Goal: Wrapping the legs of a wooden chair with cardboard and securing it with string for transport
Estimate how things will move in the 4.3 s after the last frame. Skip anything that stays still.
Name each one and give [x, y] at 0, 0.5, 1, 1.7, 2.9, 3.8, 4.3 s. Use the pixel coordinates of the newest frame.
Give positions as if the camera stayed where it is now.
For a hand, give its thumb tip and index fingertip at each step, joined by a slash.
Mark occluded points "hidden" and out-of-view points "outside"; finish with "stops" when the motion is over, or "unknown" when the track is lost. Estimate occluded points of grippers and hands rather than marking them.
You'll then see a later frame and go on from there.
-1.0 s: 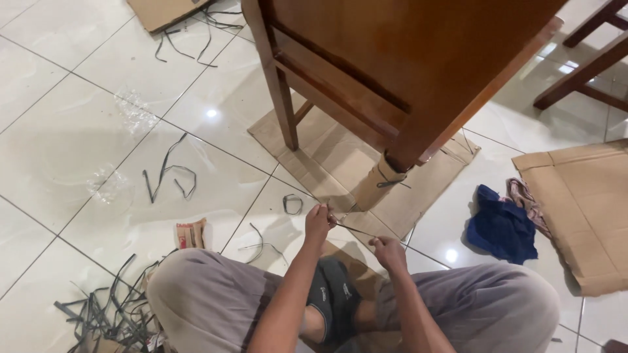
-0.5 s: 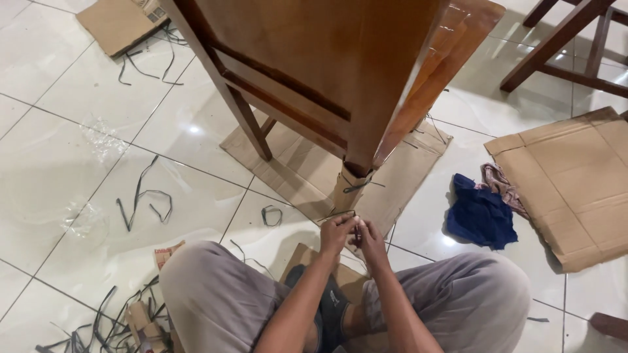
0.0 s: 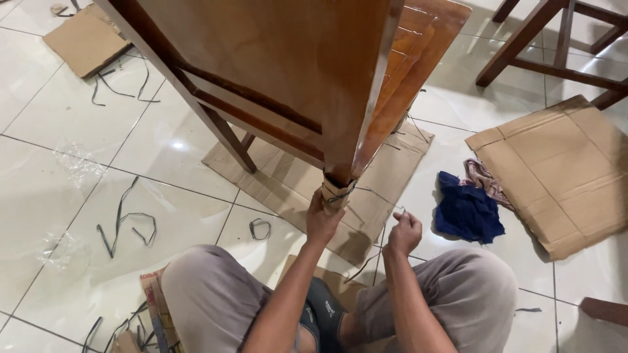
dark plastic string: [382, 243] [350, 242] [349, 243] [344, 245] [337, 237] [341, 234] [333, 208]
left hand: [345, 210]/[328, 187] [335, 213]/[337, 187] [330, 192]/[334, 194] [326, 201]/[326, 203] [340, 224]/[339, 226] [339, 229]/[339, 228] [312, 208]/[316, 205]
right hand: [404, 212]/[405, 211] [341, 210]/[343, 195] [334, 209]/[344, 193] [330, 207]/[342, 194] [334, 240]/[334, 242] [339, 217]/[340, 214] [347, 213]/[349, 213]

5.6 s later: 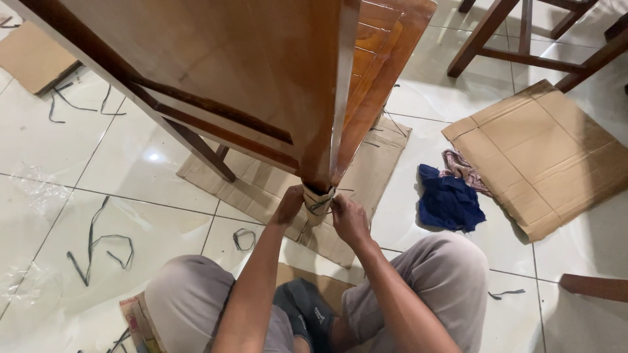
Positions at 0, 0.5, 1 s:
left hand: [309, 190]/[314, 196] [317, 211]/[322, 217] [310, 212]/[312, 214]

